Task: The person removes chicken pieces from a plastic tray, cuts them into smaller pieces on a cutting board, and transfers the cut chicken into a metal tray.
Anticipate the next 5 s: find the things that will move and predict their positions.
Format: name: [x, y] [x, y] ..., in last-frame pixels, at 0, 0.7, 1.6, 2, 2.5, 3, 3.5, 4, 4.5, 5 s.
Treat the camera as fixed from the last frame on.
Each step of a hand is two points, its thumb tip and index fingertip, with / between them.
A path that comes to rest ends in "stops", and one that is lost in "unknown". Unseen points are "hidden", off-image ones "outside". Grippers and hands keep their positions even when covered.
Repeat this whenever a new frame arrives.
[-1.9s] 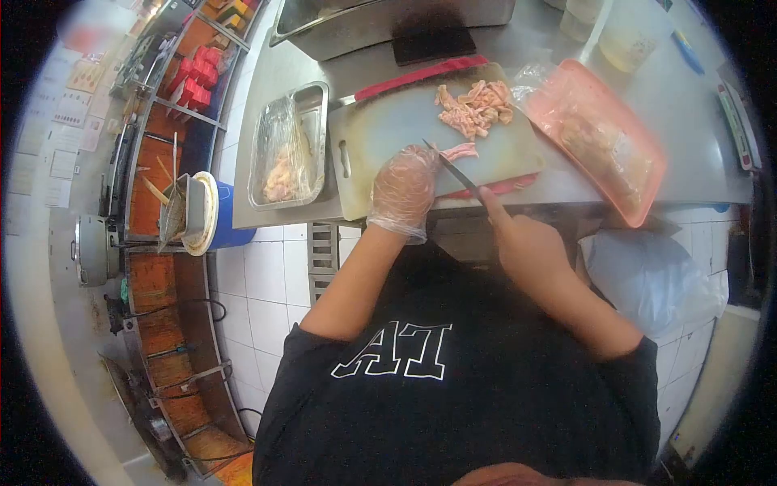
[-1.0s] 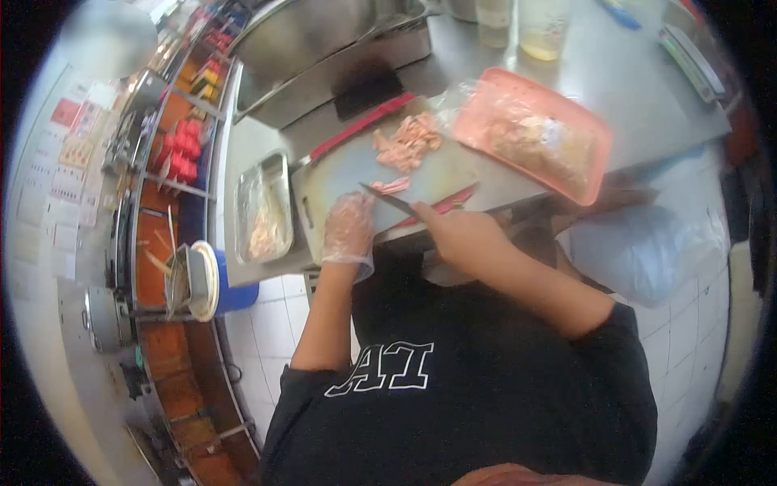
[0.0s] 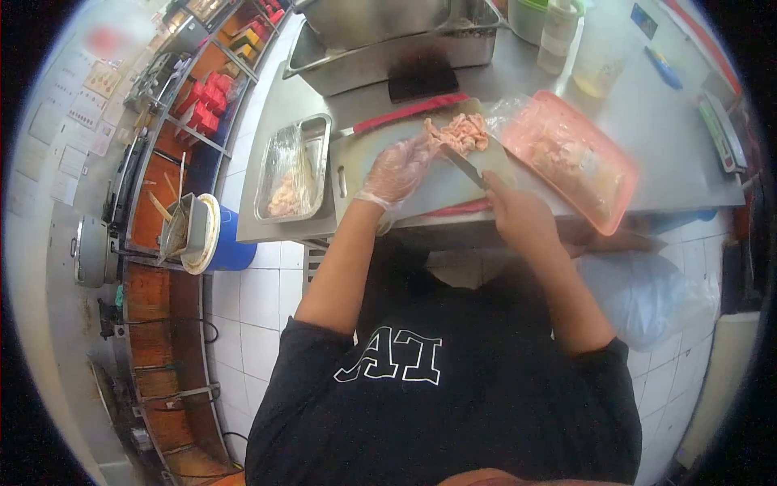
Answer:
kitchen knife: [467, 168] [517, 135] [662, 145] [663, 143] [659, 144] [657, 143] [656, 145] [658, 138] [667, 155] [431, 189]
long piece of raw chicken: hidden hidden [552, 138] [564, 130] [550, 77] [408, 93] [410, 160] [411, 148] [401, 156] [383, 179]
left hand: [429, 155]/[425, 149] [458, 138]/[456, 132] [555, 146]/[546, 133] [549, 112]/[549, 107] [521, 44]/[516, 35] [388, 24]/[383, 35] [408, 163]/[399, 151] [398, 140]/[406, 142] [388, 133]/[402, 139] [379, 173]/[378, 173]
right hand: [495, 196]/[489, 172] [544, 173]/[541, 150] [660, 167]/[664, 160] [660, 166]/[664, 157] [657, 169]/[661, 160] [653, 165]/[659, 158] [651, 166]/[660, 157] [652, 167]/[659, 161] [659, 171]/[665, 165] [468, 219]/[458, 198]

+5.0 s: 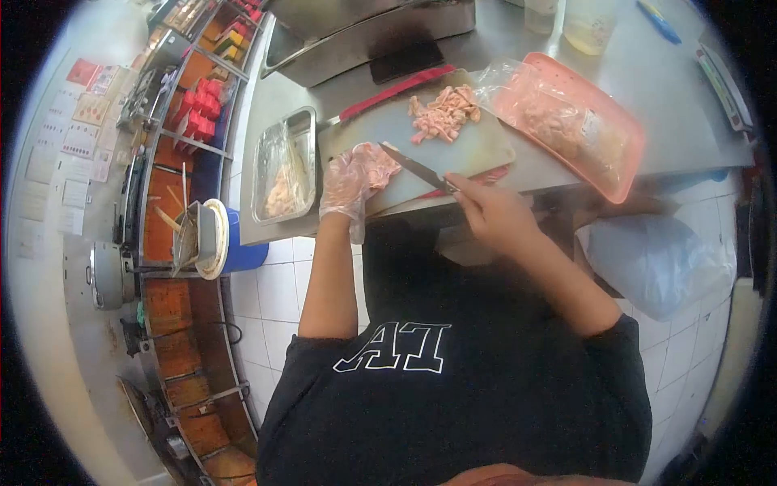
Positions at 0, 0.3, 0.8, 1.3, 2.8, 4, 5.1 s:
kitchen knife: [421, 171] [440, 155] [463, 137] [434, 152] [437, 177] [443, 146] [404, 139]
long piece of raw chicken: [376, 164] [382, 160] [403, 153] [394, 166] [401, 162] [405, 162] [407, 171]
left hand: [370, 159]/[370, 158] [377, 160]/[380, 151] [388, 147]/[400, 150] [355, 177]/[347, 170] [408, 171]/[402, 155] [412, 186]/[411, 177] [408, 161]/[401, 156]
right hand: [463, 199]/[451, 177] [471, 188]/[463, 165] [500, 173]/[492, 149] [468, 181]/[459, 160] [478, 216]/[465, 186] [486, 182]/[469, 152] [440, 180]/[427, 146]

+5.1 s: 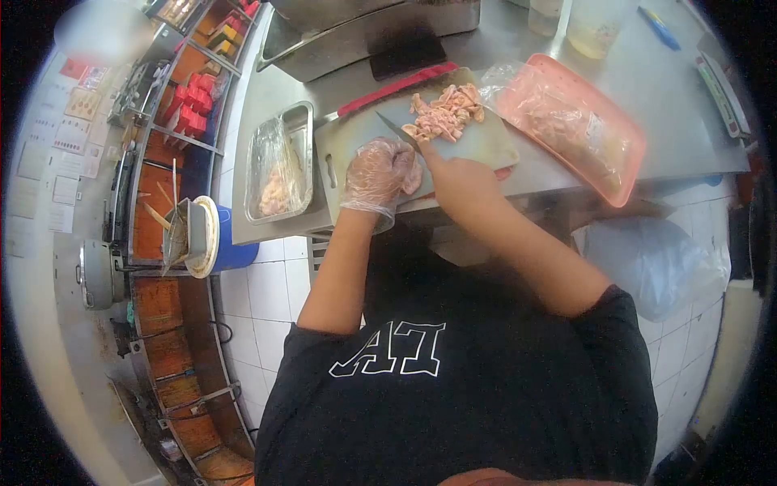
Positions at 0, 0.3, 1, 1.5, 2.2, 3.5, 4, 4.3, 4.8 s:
kitchen knife: [407, 137] [444, 172] [447, 145] [476, 132] [435, 145] [442, 143] [455, 135] [461, 135] [405, 175]
long piece of raw chicken: [409, 170] [404, 169] [356, 146] [399, 126] [387, 168] [371, 177] [360, 152] [387, 147] [383, 174]
left hand: [411, 160]/[402, 154] [397, 152]/[385, 145] [340, 105]/[343, 109] [380, 92]/[381, 94] [367, 187]/[361, 181] [355, 170]/[347, 169] [357, 132]/[363, 138] [395, 124]/[389, 120] [376, 185]/[359, 180]
right hand: [444, 180]/[431, 145] [487, 214]/[476, 182] [484, 174]/[471, 151] [509, 171]/[502, 144] [472, 180]/[464, 154] [474, 175]/[468, 150] [494, 175]/[485, 146] [500, 176]/[493, 145] [449, 204]/[437, 179]

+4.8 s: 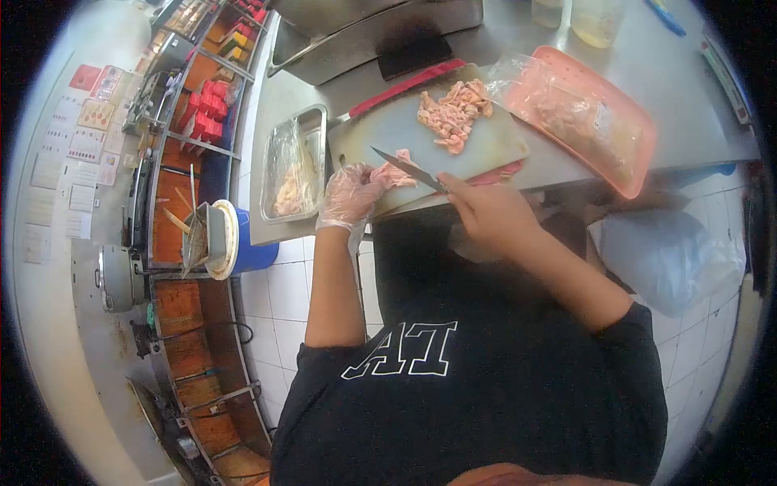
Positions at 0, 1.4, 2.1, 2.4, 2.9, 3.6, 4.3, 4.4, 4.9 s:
kitchen knife: [415, 173] [408, 156] [416, 160] [414, 161] [438, 180] [423, 171] [451, 189] [439, 182] [426, 147]
long piece of raw chicken: [395, 173] [399, 151] [405, 155] [406, 155] [405, 162] [405, 161] [361, 165] [360, 167] [378, 184]
left hand: [388, 183]/[371, 179] [399, 161]/[390, 159] [392, 167]/[394, 161] [393, 166]/[397, 159] [392, 168]/[393, 155] [392, 172]/[392, 166] [361, 168]/[363, 161] [364, 166]/[367, 163] [383, 186]/[378, 183]
right hand: [459, 200]/[447, 175] [453, 190]/[434, 161] [462, 193]/[439, 164] [459, 195]/[437, 162] [487, 217]/[467, 183] [474, 208]/[445, 174] [506, 223]/[486, 193] [487, 212]/[469, 185] [478, 178]/[458, 149]

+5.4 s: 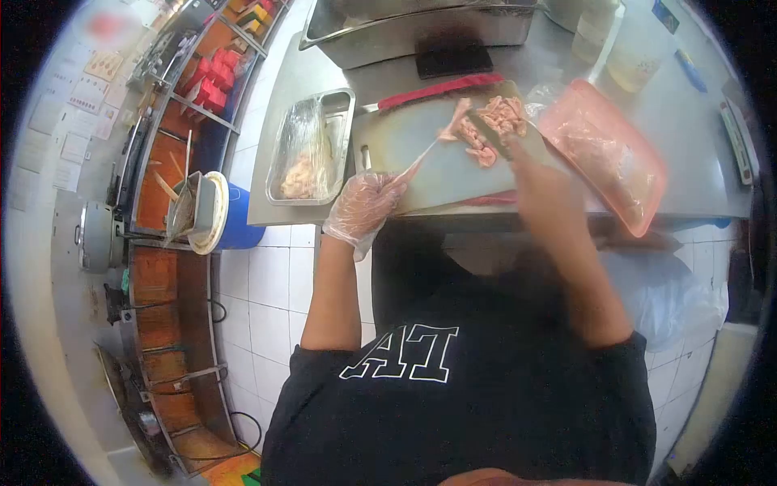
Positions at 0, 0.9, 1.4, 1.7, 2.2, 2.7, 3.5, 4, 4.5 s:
kitchen knife: [490, 136] [448, 165] [484, 203] [501, 175] [498, 153] [507, 154] [454, 166] [445, 163] [437, 171]
long piece of raw chicken: [402, 179] [413, 186] [392, 145] [420, 142] [422, 150] [415, 148] [428, 165] [430, 162] [434, 159]
left hand: [400, 189]/[395, 185] [413, 187]/[406, 185] [402, 145]/[395, 142] [407, 133]/[418, 125] [411, 156]/[398, 152] [415, 143]/[409, 144] [423, 178]/[417, 169] [416, 170]/[407, 161] [420, 166]/[407, 165]
right hand: [518, 171]/[511, 139] [487, 205]/[476, 173] [525, 249]/[517, 214] [535, 215]/[534, 196] [538, 197]/[536, 170] [546, 199]/[544, 174] [494, 197]/[486, 172] [480, 204]/[475, 176] [477, 226]/[465, 185]

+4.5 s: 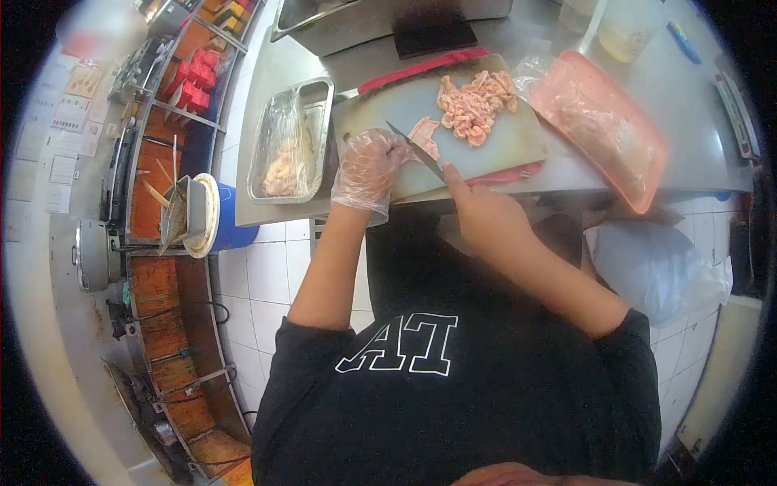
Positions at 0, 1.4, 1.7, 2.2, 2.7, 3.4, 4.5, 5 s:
kitchen knife: [424, 156] [407, 149] [427, 161] [424, 148] [451, 182] [481, 153] [643, 126] [627, 130]
long piece of raw chicken: [420, 142] [416, 143] [417, 144] [421, 152] [420, 171] [413, 153] hidden hidden
left hand: [405, 151]/[392, 150] [408, 167]/[399, 168] [402, 166]/[393, 164] [401, 167]/[395, 166] [398, 161]/[394, 160] [412, 148]/[416, 149] [499, 135]/[473, 64] [506, 119]/[493, 107]
right hand: [471, 211]/[454, 168] [451, 193]/[436, 154] [478, 204]/[459, 168] [474, 190]/[459, 158] [513, 241]/[490, 193] [523, 198]/[511, 170] [652, 181]/[657, 153] [639, 183]/[642, 155]

